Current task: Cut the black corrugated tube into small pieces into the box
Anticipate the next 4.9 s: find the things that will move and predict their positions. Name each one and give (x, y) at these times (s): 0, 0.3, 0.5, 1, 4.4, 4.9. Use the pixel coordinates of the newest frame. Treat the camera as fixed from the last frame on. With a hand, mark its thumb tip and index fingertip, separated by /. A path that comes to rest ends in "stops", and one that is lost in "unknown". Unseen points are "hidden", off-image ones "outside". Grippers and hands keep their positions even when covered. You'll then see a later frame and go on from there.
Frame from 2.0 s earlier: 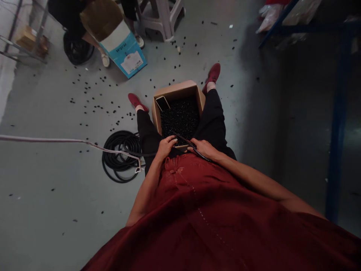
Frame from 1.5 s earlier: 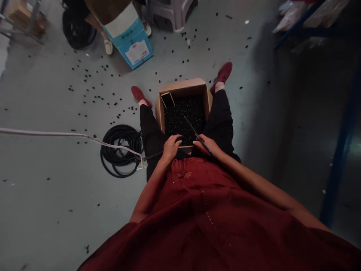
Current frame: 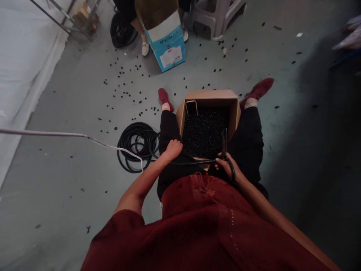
large black scissors: (225, 154) (224, 155) (223, 154) (234, 148) hidden (240, 143)
coiled black corrugated tube: (139, 147) (137, 148) (135, 149) (137, 153) hidden (126, 157)
left hand: (182, 148)/(181, 148) (181, 146)/(181, 148) (179, 148)/(179, 150) (208, 160)/(206, 167) unknown
right hand: (215, 159)/(219, 155) (214, 160)/(217, 156) (214, 161)/(217, 157) (222, 154)/(226, 147) unknown

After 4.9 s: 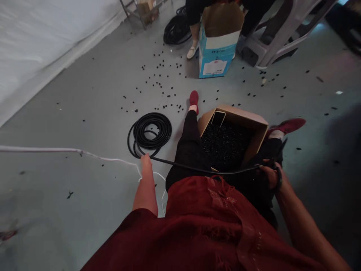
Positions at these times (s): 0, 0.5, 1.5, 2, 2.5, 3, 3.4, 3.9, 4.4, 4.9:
large black scissors: (275, 162) (268, 164) (253, 170) (251, 168) (246, 169) (245, 169) (243, 168) (235, 167) (244, 164) (242, 168)
coiled black corrugated tube: (150, 135) (155, 134) (170, 131) (173, 133) (172, 134) (175, 133) (175, 134) (169, 133) (169, 133) (176, 133)
right hand: (261, 166)/(265, 162) (253, 161)/(258, 156) (246, 174)/(249, 166) (244, 175)/(248, 167) (239, 176)/(243, 167) (237, 175)/(241, 165) (237, 170)/(238, 166) (233, 169)/(233, 168) (238, 163)/(236, 166) (234, 173)/(237, 167)

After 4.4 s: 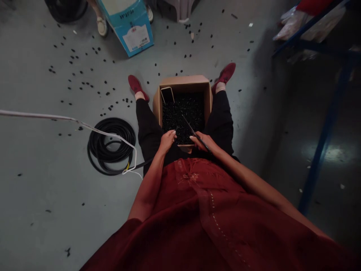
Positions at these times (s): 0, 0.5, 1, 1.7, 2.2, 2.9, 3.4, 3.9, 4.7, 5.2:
large black scissors: (196, 135) (194, 140) (194, 141) (193, 141) (195, 145) (195, 137) (191, 137) (192, 137) (191, 140) (205, 134)
coiled black corrugated tube: (112, 146) (113, 145) (113, 145) (114, 144) (115, 144) (112, 145) (110, 144) (110, 143) (111, 144) (103, 148)
left hand: (174, 132)/(177, 133) (177, 130)/(178, 127) (179, 133)/(179, 130) (180, 134)/(181, 138) (181, 139)/(179, 144) (175, 135)/(176, 130) (175, 129)/(177, 128) (180, 133)/(180, 128) (178, 135)/(178, 131) (166, 131)/(166, 128)
right hand: (191, 138)/(192, 139) (189, 149)/(192, 140) (188, 149)/(190, 138) (188, 146)/(189, 139) (193, 148)/(195, 147) (189, 144)/(192, 139) (187, 145)/(189, 142) (186, 143)/(189, 140) (188, 143)/(190, 145) (199, 136)/(198, 140)

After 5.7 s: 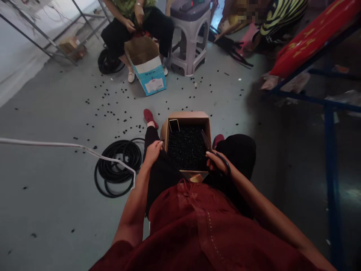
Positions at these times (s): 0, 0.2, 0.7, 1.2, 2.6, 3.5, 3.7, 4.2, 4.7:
large black scissors: (210, 150) (215, 144) (210, 114) (199, 112) (197, 92) (196, 102) (196, 105) (196, 106) (197, 110)
coiled black corrugated tube: (118, 167) (118, 162) (130, 133) (135, 117) (136, 109) (145, 109) (148, 110) (153, 109) (152, 114)
brown cardboard box of black tube pieces: (187, 143) (187, 143) (187, 133) (187, 139) (182, 112) (189, 107) stops
left hand: (162, 141)/(164, 145) (156, 117)/(156, 127) (171, 99)/(171, 107) (185, 103)/(186, 107) (178, 99)/(181, 98) (187, 94)/(189, 97) (188, 98)/(190, 101) (190, 99)/(191, 102) (190, 104)/(191, 107)
right hand: (206, 152)/(206, 157) (211, 145)/(213, 153) (205, 117)/(210, 118) (197, 116)/(200, 112) (192, 93)/(196, 93) (191, 106)/(193, 103) (192, 108)/(193, 105) (194, 107)/(194, 108) (195, 112)/(195, 112)

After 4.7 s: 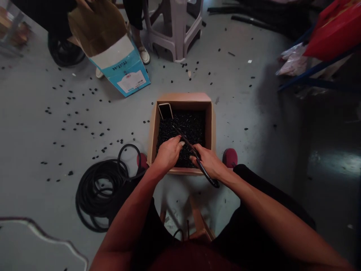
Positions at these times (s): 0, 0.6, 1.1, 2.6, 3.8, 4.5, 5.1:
large black scissors: (194, 152) (194, 154) (193, 157) (205, 139) (209, 129) (204, 132) (205, 133)
coiled black corrugated tube: (105, 192) (108, 191) (108, 191) (100, 194) (75, 210) (79, 208) (85, 206)
left hand: (182, 143)/(183, 143) (181, 145)/(181, 150) (180, 147)/(179, 151) (184, 145)/(188, 135) (194, 143)/(200, 151) (192, 148)/(191, 150) (191, 149)/(190, 156)
right hand: (192, 157)/(192, 155) (193, 160)/(193, 157) (193, 162)/(191, 160) (194, 142)/(195, 138) (197, 139)/(198, 130) (193, 140)/(196, 132) (194, 143)/(195, 134)

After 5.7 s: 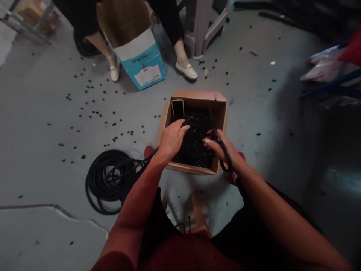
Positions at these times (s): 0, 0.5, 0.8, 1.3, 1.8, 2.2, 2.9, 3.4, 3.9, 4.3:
large black scissors: (217, 140) (205, 146) (207, 144) (208, 145) (206, 148) (209, 148) (215, 138) (211, 142) stops
coiled black corrugated tube: (113, 181) (120, 178) (122, 177) (125, 176) (124, 176) (125, 177) (124, 174) (129, 173) (133, 172) (132, 172)
left hand: (186, 125)/(189, 123) (191, 129)/(192, 124) (194, 131)/(193, 126) (196, 135)/(195, 131) (196, 137)/(194, 136) (200, 136)/(200, 140) (194, 126)/(194, 122) (196, 127)/(197, 122) (201, 130)/(202, 124) (200, 133)/(200, 124)
right hand: (205, 141)/(208, 134) (196, 155)/(199, 144) (197, 153)/(199, 143) (202, 149)/(202, 150) (202, 156)/(201, 153) (203, 149)/(203, 150) (207, 144)/(208, 137) (202, 150)/(205, 136) (199, 149)/(203, 139) (205, 147)/(204, 143)

